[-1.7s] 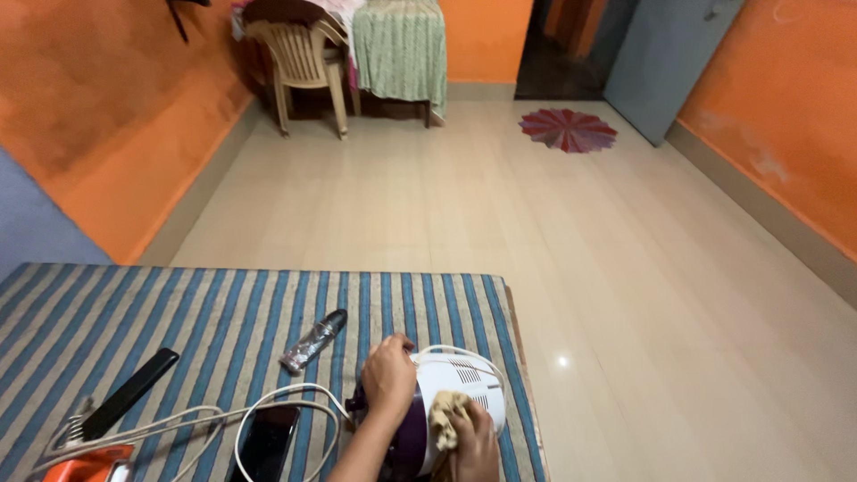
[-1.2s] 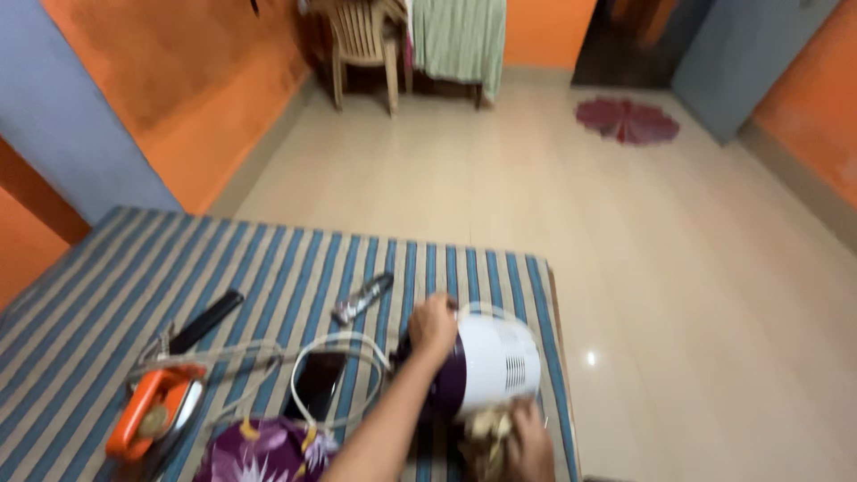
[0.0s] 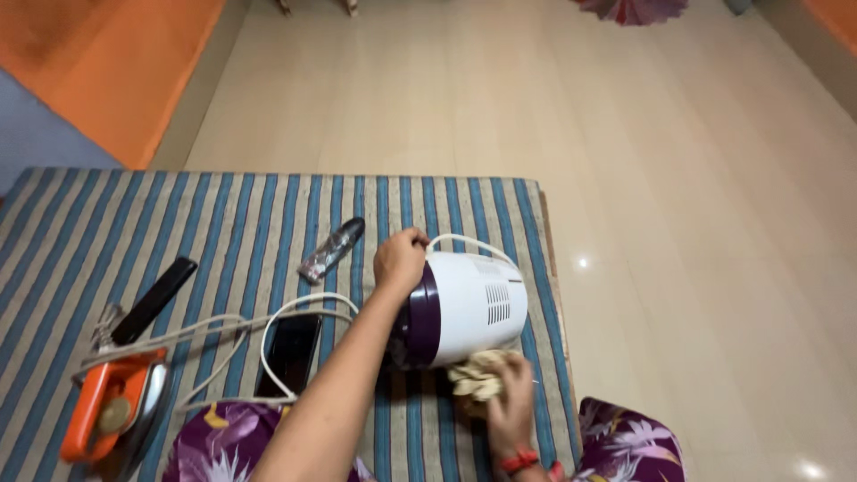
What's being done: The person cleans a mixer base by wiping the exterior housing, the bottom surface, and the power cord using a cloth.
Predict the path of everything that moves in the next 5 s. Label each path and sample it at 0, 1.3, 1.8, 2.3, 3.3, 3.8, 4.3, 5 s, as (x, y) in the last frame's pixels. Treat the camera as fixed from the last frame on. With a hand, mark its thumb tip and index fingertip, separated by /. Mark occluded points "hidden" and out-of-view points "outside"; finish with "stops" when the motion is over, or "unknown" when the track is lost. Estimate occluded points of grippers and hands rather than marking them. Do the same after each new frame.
white and purple mixer base: (453, 311) (442, 308) (443, 331) (449, 343) (452, 348) (445, 341) (455, 344) (456, 337)
beige cleaning cloth: (479, 379) (489, 282) (470, 290) (491, 324) (510, 322) (494, 292) (501, 358) (490, 327)
left hand: (419, 242)/(428, 244) (466, 299)/(423, 244) (465, 300)/(425, 254) (467, 307)/(437, 266) (464, 313)/(435, 271) (462, 311)/(442, 279) (459, 307)/(441, 276) (451, 295)/(442, 272)
right hand: (499, 399)/(494, 370) (498, 270)/(494, 261) (482, 297)/(475, 279) (505, 326)/(500, 301) (523, 325)/(520, 307) (507, 286)/(500, 277) (523, 357)/(510, 332) (506, 333)/(492, 309)

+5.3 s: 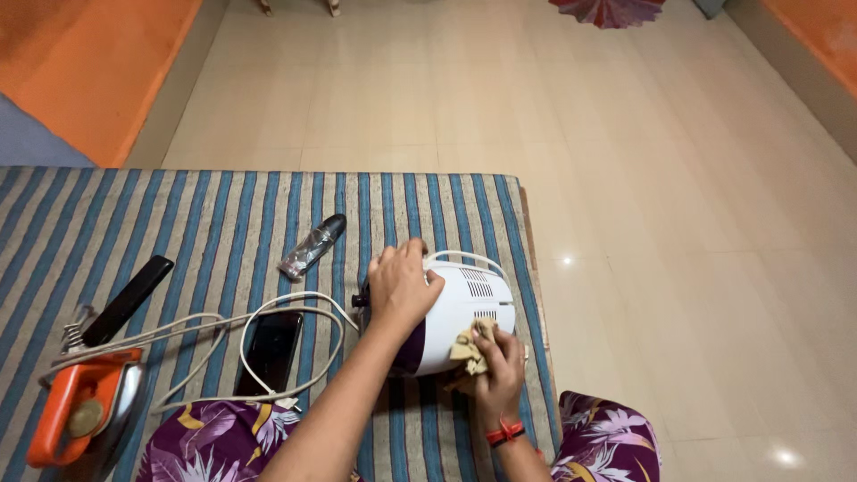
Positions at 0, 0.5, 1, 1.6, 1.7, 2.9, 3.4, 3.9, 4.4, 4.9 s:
beige cleaning cloth: (471, 349) (484, 325) (505, 342) (500, 327) (475, 317) (473, 298) (451, 336) (467, 308) (460, 341) (509, 332)
left hand: (429, 272)/(421, 255) (427, 270)/(421, 254) (424, 266)/(417, 252) (432, 269)/(421, 255) (430, 272)/(421, 260) (431, 268)/(420, 256) (431, 260)/(421, 252) (436, 253)/(418, 230) (429, 248)/(422, 230) (442, 264)/(422, 243)
right hand: (490, 363)/(479, 335) (504, 323)/(500, 297) (529, 343)/(522, 310) (458, 323)/(446, 301) (478, 322)/(466, 300) (460, 267)/(448, 256) (471, 327)/(453, 309) (468, 280)/(465, 269) (434, 354)/(430, 341) (530, 330)/(531, 312)

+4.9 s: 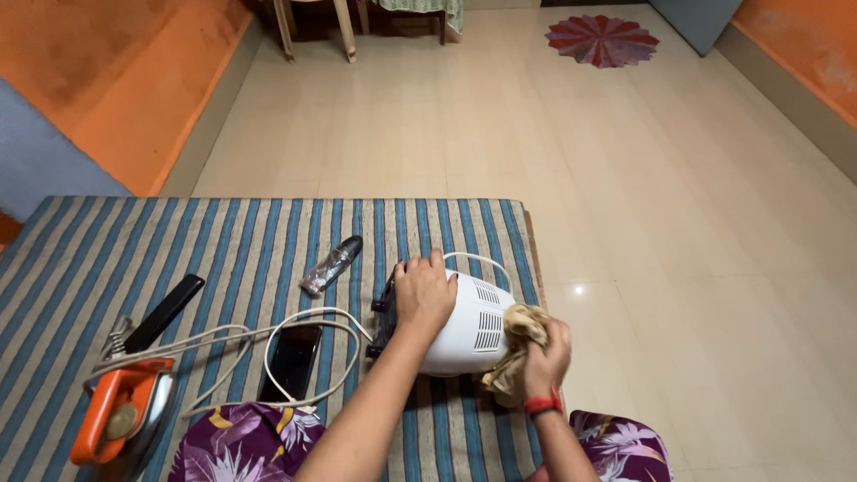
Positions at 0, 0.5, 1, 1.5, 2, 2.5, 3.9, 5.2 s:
beige cleaning cloth: (517, 343) (494, 318) (513, 310) (498, 299) (502, 299) (516, 328) (520, 340) (517, 325)
left hand: (454, 277)/(436, 258) (453, 279)/(436, 263) (448, 291)/(434, 276) (448, 294)/(432, 277) (443, 284)/(429, 270) (443, 279)/(435, 273) (440, 284)/(433, 278) (441, 288)/(434, 282)
right hand: (537, 341)/(537, 323) (506, 322)/(501, 308) (522, 311)/(522, 305) (508, 291)/(504, 278) (493, 283)/(490, 276) (518, 331)/(520, 311) (531, 340)/(529, 324) (525, 326)/(525, 312)

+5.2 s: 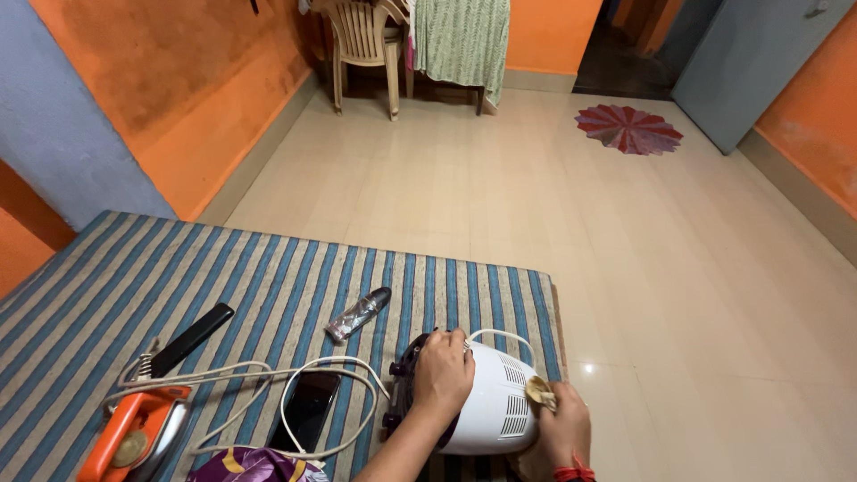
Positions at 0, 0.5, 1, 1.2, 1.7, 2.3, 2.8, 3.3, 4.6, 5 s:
beige cleaning cloth: (540, 399) (546, 422) (514, 394) (506, 392) (524, 401) (512, 406) (497, 403) (498, 386) (520, 396) (512, 378)
left hand: (468, 351)/(461, 344) (469, 353)/(464, 346) (468, 352)/(462, 347) (463, 344)/(462, 342) (463, 341)/(463, 340) (462, 344)/(462, 343) (463, 348)/(465, 342) (464, 344)/(462, 339) (453, 370)/(457, 353) (460, 371)/(456, 347)
right hand: (548, 402)/(549, 386) (560, 407)/(560, 392) (523, 394)/(520, 383) (508, 391)/(508, 380) (533, 403)/(530, 383) (543, 358)/(547, 343) (498, 393)/(497, 365) (493, 341)/(488, 338) (488, 393)/(481, 370) (501, 341)/(499, 340)

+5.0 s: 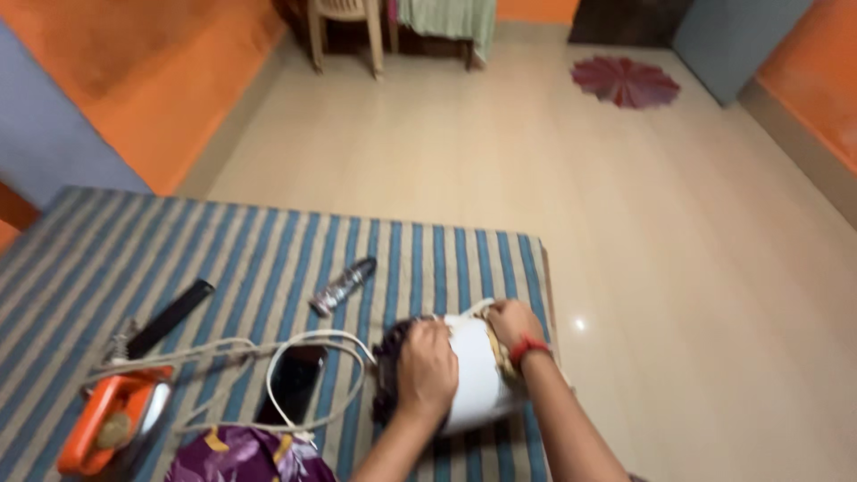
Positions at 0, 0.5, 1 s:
beige cleaning cloth: (502, 349) (519, 393) (479, 450)
left hand: (448, 347)/(443, 324) (448, 329)/(447, 316) (456, 309)/(449, 302)
right hand: (491, 312)/(490, 311) (533, 344)/(533, 341) (494, 435)/(523, 413)

